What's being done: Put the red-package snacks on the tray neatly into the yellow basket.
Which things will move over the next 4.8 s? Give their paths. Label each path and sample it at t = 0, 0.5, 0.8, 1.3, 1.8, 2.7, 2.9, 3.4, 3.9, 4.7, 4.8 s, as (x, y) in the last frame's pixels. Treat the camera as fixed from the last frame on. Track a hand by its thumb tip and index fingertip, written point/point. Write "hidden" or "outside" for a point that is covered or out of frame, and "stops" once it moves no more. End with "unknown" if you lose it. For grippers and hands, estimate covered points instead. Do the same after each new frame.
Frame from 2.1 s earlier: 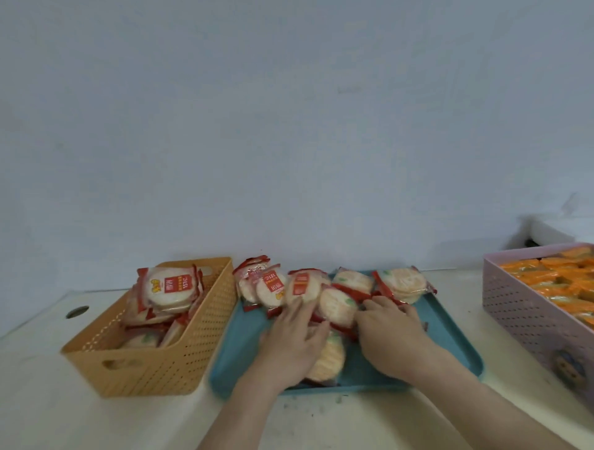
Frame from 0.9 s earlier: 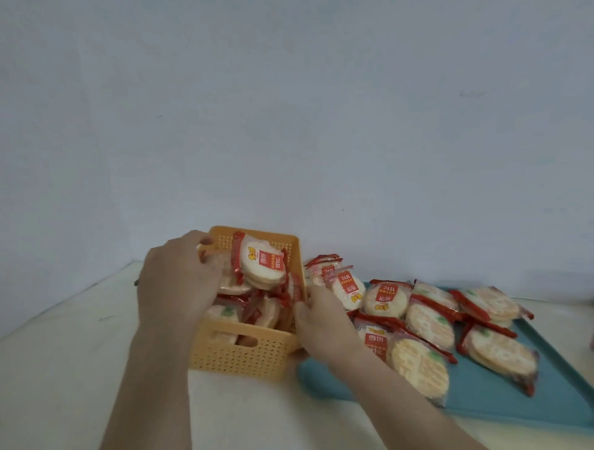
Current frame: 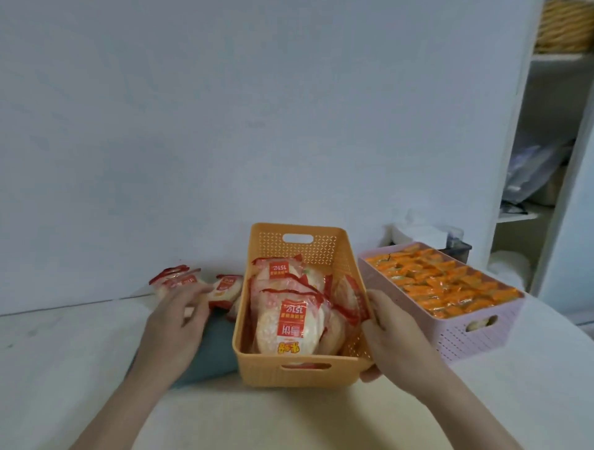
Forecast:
yellow perforated plastic basket: (302, 308) (272, 357) stops
red rice cracker packet: hidden (314, 363) (281, 348) (293, 324) (297, 370) (302, 377) (303, 377) (309, 377) (309, 377) (309, 377) hidden
red rice cracker packet: (290, 324) (290, 324) (251, 368) (250, 365) (245, 358) (245, 392) (241, 400) (235, 402) stops
left hand: (209, 299)/(218, 287) (271, 400)/(276, 325) (267, 368)/(261, 306) (255, 366)/(254, 335) (254, 364)/(256, 319) (285, 384)/(253, 394) (280, 379)/(254, 404) (270, 369)/(270, 328) (263, 326)/(248, 314) (247, 347)/(251, 354) (246, 356)/(249, 364)
right hand: (369, 319)/(350, 306) (307, 338)/(294, 280) (274, 360)/(270, 329) (305, 323)/(296, 312) (313, 355)/(305, 364) (315, 356)/(316, 360) (324, 350)/(321, 361) (282, 339)/(296, 331) (283, 327)/(261, 317) (265, 369)/(248, 356) (267, 367)/(253, 362)

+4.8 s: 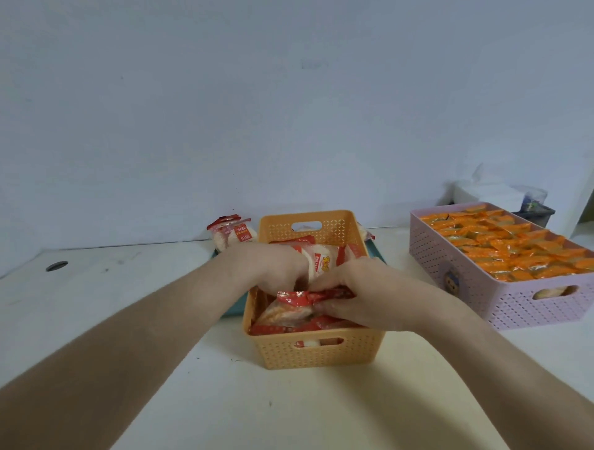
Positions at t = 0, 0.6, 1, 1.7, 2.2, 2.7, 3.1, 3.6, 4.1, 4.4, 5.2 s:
left hand: (292, 295)/(294, 302) (277, 293)/(288, 293) (274, 279)/(283, 288) (312, 281)/(302, 279) (291, 300)/(315, 272) (295, 295)/(306, 276) (329, 317)/(321, 304) (354, 312)/(332, 330) (337, 292)/(336, 307) (322, 284)/(316, 297) (318, 275)/(318, 283)
right hand: (311, 304)/(298, 299) (318, 292)/(302, 291) (316, 294)/(302, 295) (312, 293)/(313, 291) (346, 275)/(332, 278) (329, 312)/(328, 297) (321, 269)/(348, 300) (335, 269)/(343, 250) (351, 274)/(322, 261) (356, 283)/(320, 278) (323, 287)/(327, 290)

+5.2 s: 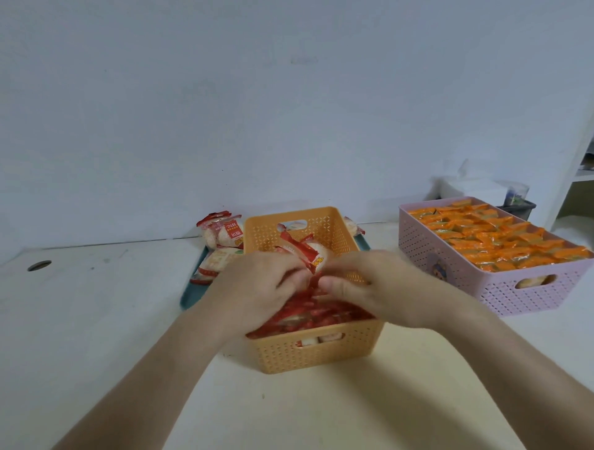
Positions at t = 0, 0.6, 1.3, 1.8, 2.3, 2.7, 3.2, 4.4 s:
left hand: (309, 269)/(309, 277) (299, 286)/(288, 276) (302, 272)/(281, 281) (309, 263)/(285, 260) (268, 242)/(281, 230) (292, 263)/(272, 283) (293, 262)/(278, 282) (308, 290)/(290, 300)
right hand: (314, 280)/(318, 284) (288, 255)/(289, 238) (341, 266)/(332, 277) (320, 258)/(318, 250) (316, 232)/(306, 220) (307, 267)/(289, 238) (315, 244)/(308, 225) (316, 289)/(324, 292)

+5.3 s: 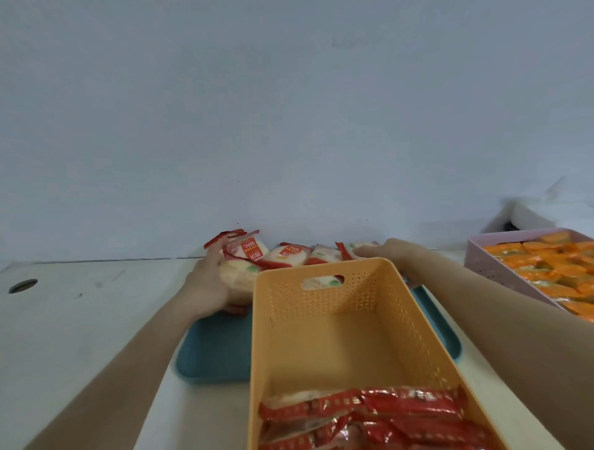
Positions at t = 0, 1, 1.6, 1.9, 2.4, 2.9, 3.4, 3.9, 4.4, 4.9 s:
bunch of red rice cracker packets: (288, 262) (282, 221) (350, 275) (344, 343) (328, 333) (329, 320) (340, 316) (340, 316) hidden hidden
left hand: (264, 290)/(233, 236) (270, 229)/(271, 198) (301, 200)/(317, 185) (283, 258)/(318, 262) (296, 348)/(311, 349) (308, 328)/(304, 331) (338, 341)/(298, 344) (316, 312)/(324, 267) (320, 349)/(326, 289) (339, 354)/(338, 338)
right hand: (352, 251)/(372, 266) (300, 239)/(290, 231) (369, 295)/(346, 247) (417, 255)/(384, 227) (337, 381)/(337, 282) (339, 316)/(345, 298) (371, 323)/(412, 309) (384, 333)/(393, 339) (382, 315)/(352, 297) (359, 325)/(373, 315)

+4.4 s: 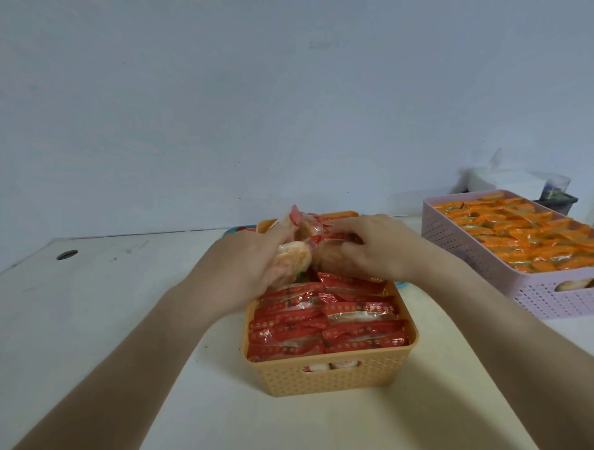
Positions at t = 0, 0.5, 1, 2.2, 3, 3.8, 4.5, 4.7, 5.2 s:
red rice cracker packet: (302, 223) (302, 223) (302, 223) (302, 223) (302, 223) (302, 223) (291, 225) (291, 241) (294, 265)
left hand: (296, 261)/(300, 224) (309, 265)/(311, 259) (315, 270)/(303, 282) (289, 254)/(305, 231) (298, 255)/(294, 240) (298, 263)/(297, 278) (290, 229)/(289, 213) (288, 246)/(291, 229) (290, 255)/(306, 261)
right hand: (338, 239)/(321, 234) (322, 246)/(334, 242) (315, 231)/(321, 235) (311, 250)/(315, 251) (302, 254)/(296, 233) (335, 247)/(315, 251) (330, 240)/(333, 232) (325, 245)/(343, 234) (338, 247)/(322, 228)

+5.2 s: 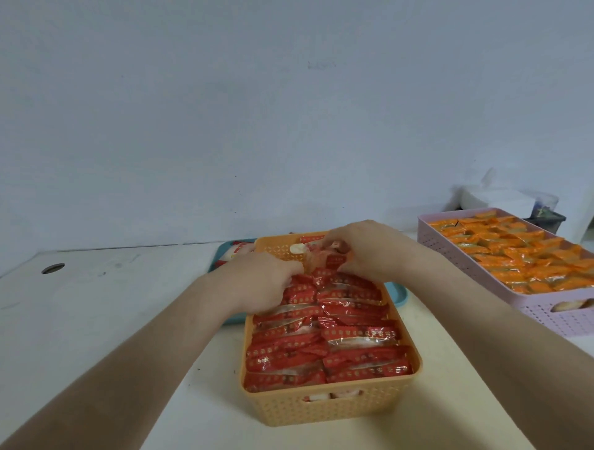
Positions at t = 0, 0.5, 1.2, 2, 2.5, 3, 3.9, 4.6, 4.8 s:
pair of red rice cracker packets: (237, 253) (257, 252) (273, 251) (273, 214) (294, 236) (280, 254) (301, 256) stops
red rice cracker packet: hidden hidden hidden hidden (243, 300) (243, 300) (221, 204) (336, 227) (348, 215)
left hand: (288, 272)/(303, 279) (282, 241)/(297, 243) (268, 258)/(249, 233) (266, 219)/(264, 198) (269, 251)/(252, 226) (241, 257)/(250, 241) (207, 217)/(205, 213) (311, 267)/(307, 250) (325, 253)/(308, 244)
right hand: (336, 265)/(320, 245) (327, 223)/(331, 236) (300, 244)/(302, 243) (285, 187)/(281, 190) (288, 242)/(286, 228) (268, 266)/(274, 251) (264, 225)/(274, 188) (353, 222)/(338, 209) (364, 214)/(358, 201)

